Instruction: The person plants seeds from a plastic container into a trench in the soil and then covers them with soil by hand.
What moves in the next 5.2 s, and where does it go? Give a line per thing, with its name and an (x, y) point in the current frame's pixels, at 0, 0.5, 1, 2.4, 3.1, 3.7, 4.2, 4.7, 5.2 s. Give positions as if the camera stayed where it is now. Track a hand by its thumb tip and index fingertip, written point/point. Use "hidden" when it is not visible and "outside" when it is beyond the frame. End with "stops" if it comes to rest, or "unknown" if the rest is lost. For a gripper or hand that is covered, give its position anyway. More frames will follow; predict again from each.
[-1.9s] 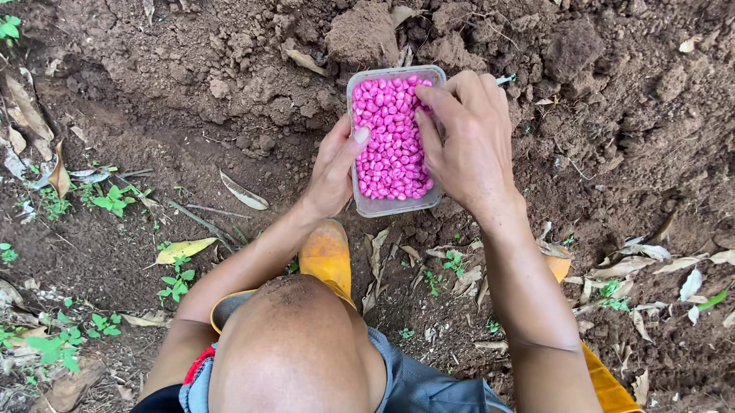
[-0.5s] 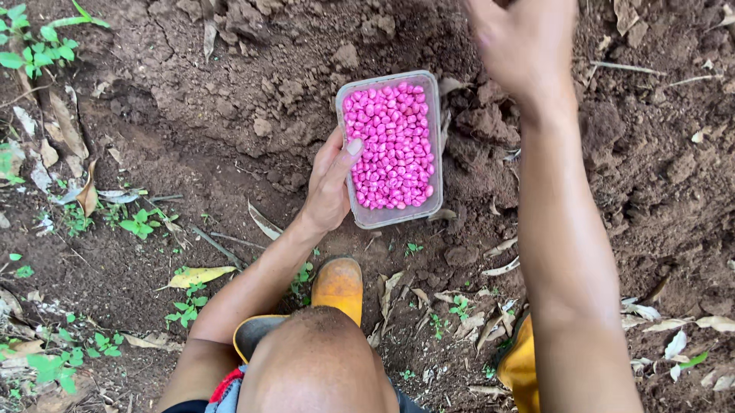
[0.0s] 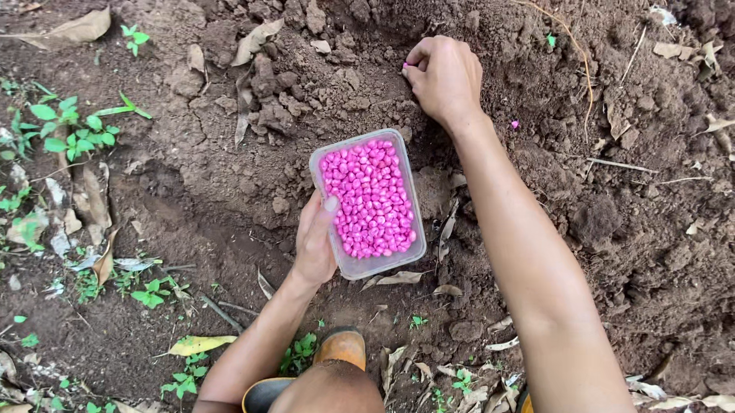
clear plastic container of pink seeds: (367, 203) (381, 211) (414, 281) (324, 183) (328, 198) (400, 286) (442, 332) (443, 347) (401, 317)
left hand: (332, 206)/(349, 181) (347, 213)/(362, 189) (381, 275)/(395, 246) (288, 186)/(307, 164) (293, 201)/(309, 176) (375, 284)/(386, 250) (423, 330)/(433, 292) (430, 341)/(439, 306) (386, 318)/(391, 292)
right hand: (407, 69)/(407, 68) (419, 62)/(421, 62) (437, 269)/(432, 261) (327, 24)/(333, 32) (351, 29)/(347, 34) (436, 288)/(432, 282) (468, 324)/(466, 312) (444, 325)/(447, 320) (511, 301)/(512, 303)

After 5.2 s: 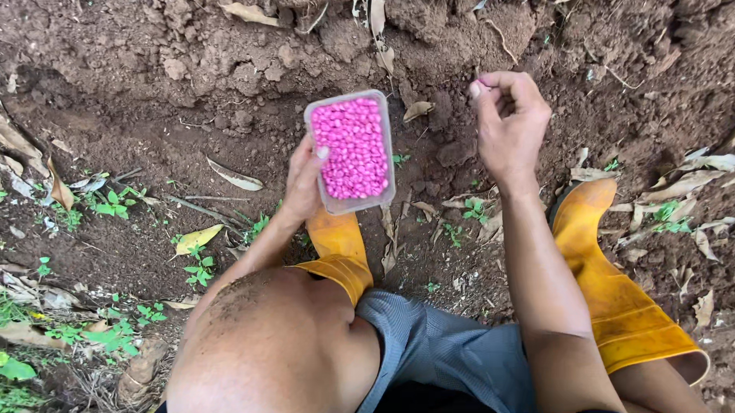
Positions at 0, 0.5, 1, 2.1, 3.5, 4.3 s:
clear plastic container of pink seeds: (350, 151) (335, 155) (344, 147) (343, 141) (324, 148) (254, 143)
pink seed: (481, 85) (429, 112) (391, 132) (407, 93) stops
left hand: (325, 154)/(336, 129) (308, 157)/(315, 128) (313, 146)/(324, 120) (315, 144)/(327, 116) (298, 154)/(309, 122) (226, 155)/(240, 127)
right hand: (474, 85)/(475, 86) (400, 107)/(402, 106) (389, 131)/(396, 129) (419, 108)/(423, 94) (402, 104)/(399, 98) (335, 108)/(333, 112)

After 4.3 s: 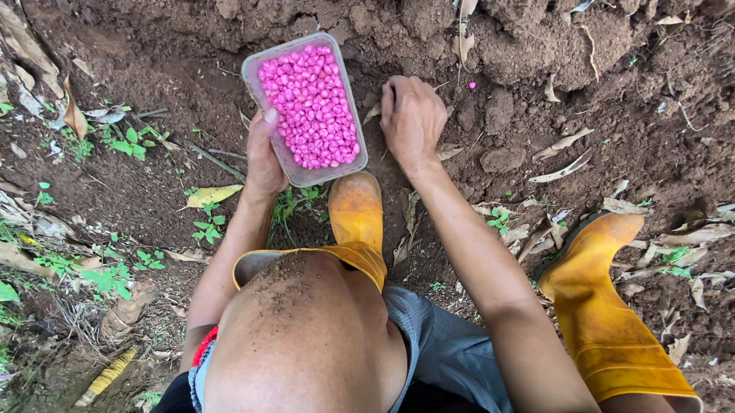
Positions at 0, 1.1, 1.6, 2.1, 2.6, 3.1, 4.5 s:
clear plastic container of pink seeds: (305, 109) (328, 112) (286, 121) (276, 120) (310, 126) (310, 164) (224, 139)
pink seed: hidden hidden (376, 100) (340, 68) stops
left hand: (276, 117)/(292, 87) (295, 114)/(305, 81) (252, 129)/(259, 96) (245, 132)/(260, 102) (277, 132)/(291, 97) (282, 171)/(296, 133) (194, 153)/(199, 120)
right hand: (394, 86)/(391, 89) (411, 130)/(413, 125) (373, 106)/(377, 103) (335, 74)/(340, 71) (335, 108)/(329, 99) (312, 137)/(309, 132) (257, 70)/(264, 64)

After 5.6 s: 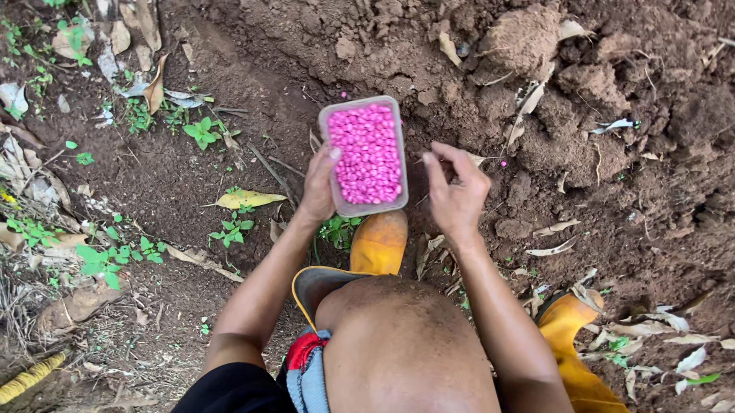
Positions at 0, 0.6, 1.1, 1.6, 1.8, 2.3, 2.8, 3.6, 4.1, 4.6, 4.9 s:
clear plastic container of pink seeds: (364, 156) (431, 191) (436, 194) (437, 194) (442, 195) (435, 191) (431, 183) (424, 180) (381, 157) stops
dry brown leaf: (474, 159) (474, 159) (474, 159) (474, 159) (474, 159) (474, 159) (474, 159) (474, 159) (474, 159) (474, 159) (448, 162)
left hand: (340, 153)/(352, 129) (415, 184)/(425, 165) (420, 186)/(429, 167) (419, 184)/(428, 167) (426, 187)/(435, 168) (419, 185)/(428, 164) (413, 176)/(422, 155) (409, 172)/(415, 154) (358, 154)/(372, 132) stops
right hand: (428, 158)/(429, 146) (562, 187)/(575, 177) (509, 195)/(534, 182) (502, 207)/(519, 188) (501, 198)/(510, 193) (504, 196)/(519, 184) (457, 233)/(456, 193) (512, 178)/(520, 163) (425, 235)/(414, 211) (456, 171)/(456, 151) (475, 170)/(476, 168)

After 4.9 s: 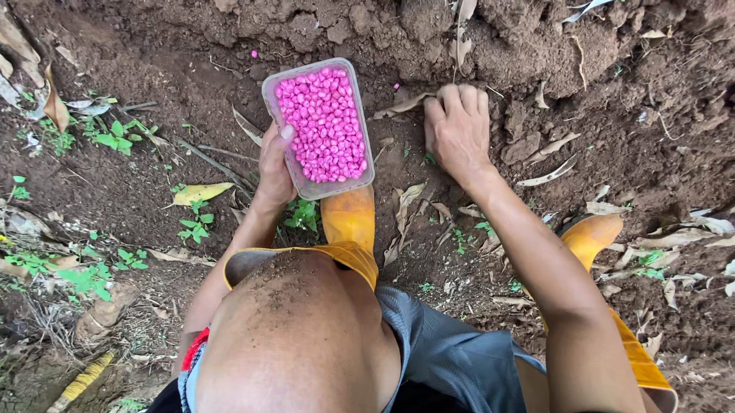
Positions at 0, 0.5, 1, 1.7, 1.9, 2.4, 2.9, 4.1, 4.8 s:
clear plastic container of pink seeds: (319, 128) (325, 127) (328, 120) (298, 117) (270, 114) (255, 113) (256, 116) (267, 124) (282, 116)
dry brown leaf: (402, 107) (409, 201) stops
left hand: (287, 133)/(298, 99) (293, 129)/(304, 96) (297, 123)/(308, 90) (264, 123)/(277, 89) (235, 124)/(251, 89) (218, 127)/(233, 91) (224, 131)/(240, 95) (231, 133)/(245, 96) (252, 122)/(268, 93)
right hand: (432, 110)/(431, 108) (409, 157)/(414, 138) (410, 135)/(420, 118) (395, 120)/(397, 106) (361, 161)/(353, 148) (331, 146)/(316, 110) (325, 116)/(317, 77) (324, 145)/(309, 113) (367, 114)/(362, 105)

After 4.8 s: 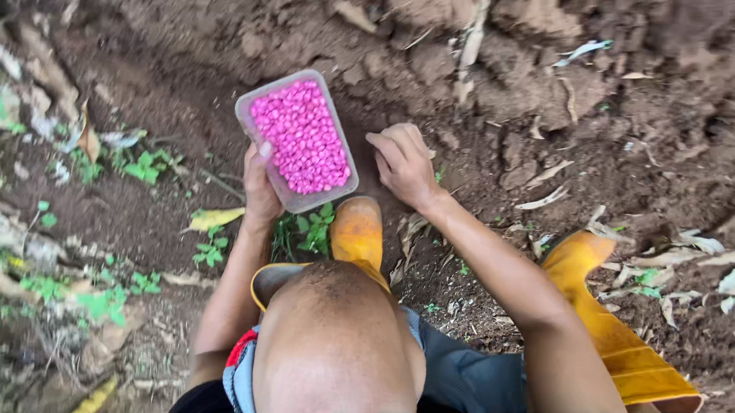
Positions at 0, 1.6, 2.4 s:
clear plastic container of pink seeds: (297, 141) outside outside
left hand: (270, 147)/(284, 120) outside outside
right hand: (375, 140)/(372, 132) outside outside

